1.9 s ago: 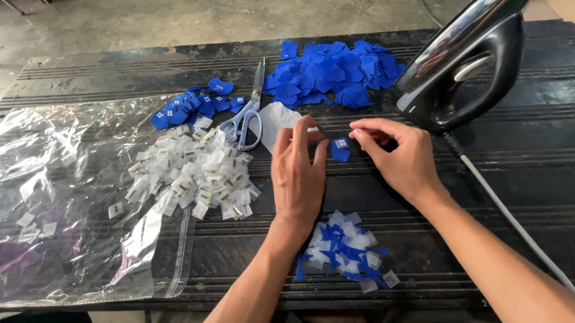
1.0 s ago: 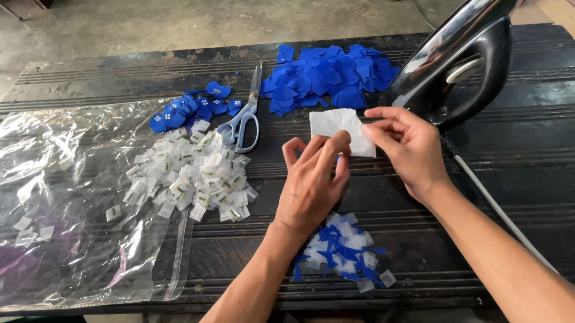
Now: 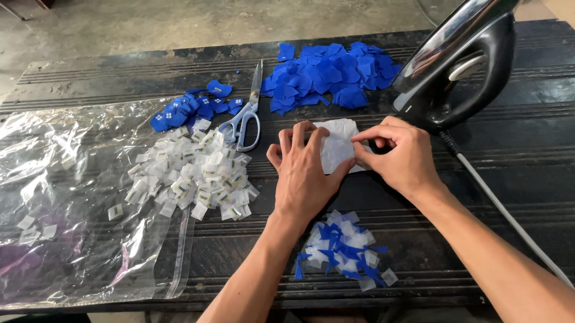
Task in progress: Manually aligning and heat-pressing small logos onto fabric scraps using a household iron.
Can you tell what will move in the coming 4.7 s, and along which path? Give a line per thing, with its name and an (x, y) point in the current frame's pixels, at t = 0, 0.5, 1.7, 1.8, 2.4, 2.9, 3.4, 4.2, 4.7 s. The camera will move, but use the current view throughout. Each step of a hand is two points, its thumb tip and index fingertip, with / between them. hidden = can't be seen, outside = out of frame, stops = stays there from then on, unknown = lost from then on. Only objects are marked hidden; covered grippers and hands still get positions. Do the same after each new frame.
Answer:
black and chrome iron: (460, 66) (460, 66) (462, 69) (461, 70) (441, 132) (422, 150) (420, 146) (422, 145) (439, 92)
right hand: (352, 146)/(354, 138) (355, 138)/(357, 136) (492, 68)/(488, 87) (494, 63)/(493, 85) (427, 79)/(462, 90) (390, 120)/(427, 113) (390, 116)/(427, 111) (393, 120)/(429, 121) (445, 43)/(467, 71)

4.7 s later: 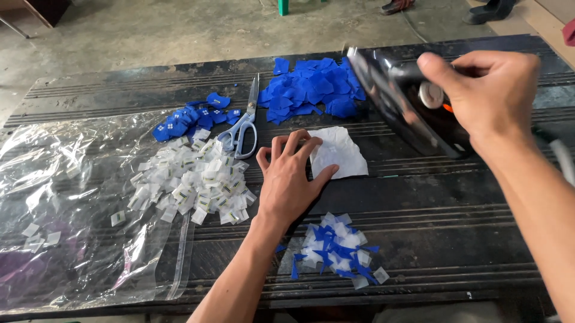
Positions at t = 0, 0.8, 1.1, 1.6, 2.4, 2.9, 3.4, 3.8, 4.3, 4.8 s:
white pressing paper: (337, 153) (337, 153) (337, 153) (337, 153) (334, 149) (332, 142) (326, 136) (317, 133) (276, 134) (276, 134)
black and chrome iron: (420, 100) (423, 68) stops
left hand: (336, 167)/(321, 145) (336, 165)/(320, 144) (335, 166)/(320, 144) (339, 170)/(318, 138) (341, 182)/(332, 157) (324, 155)/(327, 153) (317, 146)/(315, 148) (307, 142)/(307, 143) (301, 138)/(273, 131) (327, 155)/(317, 132)
right hand: (422, 57)/(443, 81) (471, 56)/(443, 76) (467, 67)/(456, 87) (368, 148)/(369, 145) (364, 152)/(361, 147) (371, 137)/(372, 139) (344, 164)/(337, 162) (344, 164)/(338, 162) (344, 160)/(340, 162) (338, 151)/(337, 135)

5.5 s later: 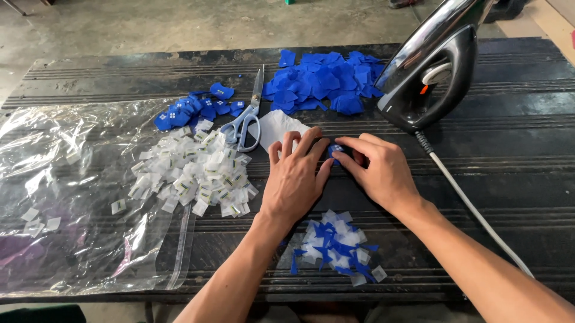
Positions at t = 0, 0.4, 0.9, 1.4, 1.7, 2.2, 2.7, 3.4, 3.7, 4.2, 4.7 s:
small blue fabric scrap: (335, 153) (338, 155) (336, 157) (334, 147) (333, 147) (332, 153) (333, 153) (323, 144) stops
translucent logo transfer film: (337, 148) (338, 148) (337, 150) (334, 144) (333, 144) (332, 144) (333, 145) (336, 218) (340, 232) (341, 225) (338, 213)
left hand: (330, 161)/(326, 146) (329, 149)/(333, 121) (329, 156)/(328, 119) (325, 152)/(317, 117) (324, 151)/(316, 117) (322, 151)/(312, 116) (322, 151)/(314, 116) (311, 145)/(303, 118) (313, 145)/(305, 121) (315, 146)/(318, 132) (315, 147)/(319, 135)
right hand: (336, 155)/(336, 141) (339, 153)/(339, 140) (339, 154)/(338, 136) (336, 153)/(337, 148) (336, 152)/(338, 147) (336, 149)/(335, 147) (340, 146)/(339, 144) (337, 219)/(333, 216) (336, 234)/(338, 221) (339, 228)/(337, 221) (334, 207)/(336, 208)

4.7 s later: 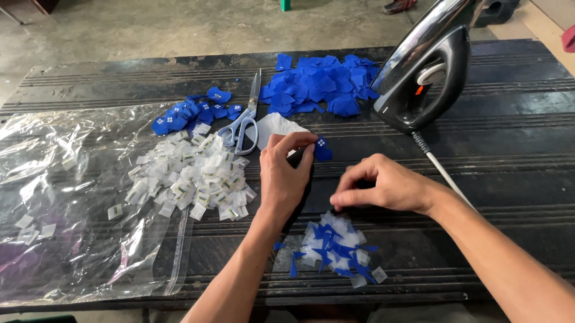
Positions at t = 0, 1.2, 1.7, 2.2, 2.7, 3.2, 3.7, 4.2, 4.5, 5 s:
small blue fabric scrap: (323, 149) (231, 106) stops
small blue fabric scrap: hidden hidden (346, 105) (344, 107) (346, 111) (350, 121) (330, 145) (333, 146) stops
left hand: (312, 148)/(316, 137) (279, 120)/(283, 107) (309, 149)/(314, 145) (308, 151)/(314, 146) (308, 151)/(313, 145) (309, 151)/(317, 130) (315, 154)/(327, 145) (318, 157)/(329, 158) (316, 156)/(328, 161) (315, 154)/(329, 156)
right hand: (333, 208)/(334, 209) (337, 143)/(336, 147) (338, 120)/(342, 108) (343, 113)/(340, 107) (339, 113)/(344, 108) (340, 119)/(342, 115) (332, 154)/(331, 150) (335, 154)/(336, 144) (337, 152)/(338, 140) (340, 149)/(339, 138)

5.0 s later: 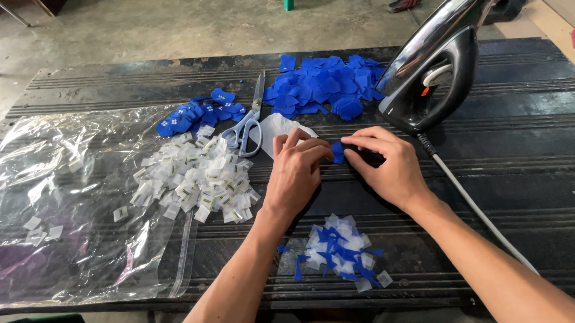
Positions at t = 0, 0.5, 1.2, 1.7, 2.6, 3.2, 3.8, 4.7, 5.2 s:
translucent logo transfer film: hidden hidden hidden hidden hidden (223, 147) (341, 158) (339, 152) (335, 144)
left hand: (319, 157)/(332, 159) (280, 151)/(280, 148) (226, 177)/(230, 165) (228, 171)/(229, 161) (216, 167)/(213, 128) (224, 153)/(220, 120) (341, 169)/(344, 127) (337, 156)/(333, 122) (331, 146)/(337, 137)

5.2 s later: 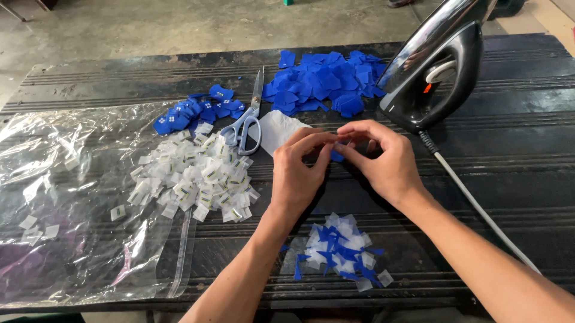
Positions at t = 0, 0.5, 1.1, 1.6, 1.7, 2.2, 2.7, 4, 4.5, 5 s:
white pressing paper: (281, 129) (281, 129) (281, 129) (281, 129) (281, 129) (281, 129) (281, 129) (285, 129) (326, 132) (338, 150)
left hand: (332, 144)/(339, 134) (332, 143)/(334, 140) (330, 143)/(330, 144) (327, 140)/(328, 134) (323, 140)/(328, 135) (336, 156)/(329, 149) (337, 157)/(330, 149) (314, 150)/(312, 127) (334, 155)/(339, 129) (335, 157)/(325, 128)
right hand: (336, 148)/(338, 132) (337, 143)/(339, 132) (331, 151)/(334, 137) (340, 145)/(340, 135) (341, 147)/(341, 139) (340, 149)/(338, 143) (340, 149)/(338, 133) (348, 133)/(345, 125) (364, 115)/(353, 111) (352, 142)/(355, 126)

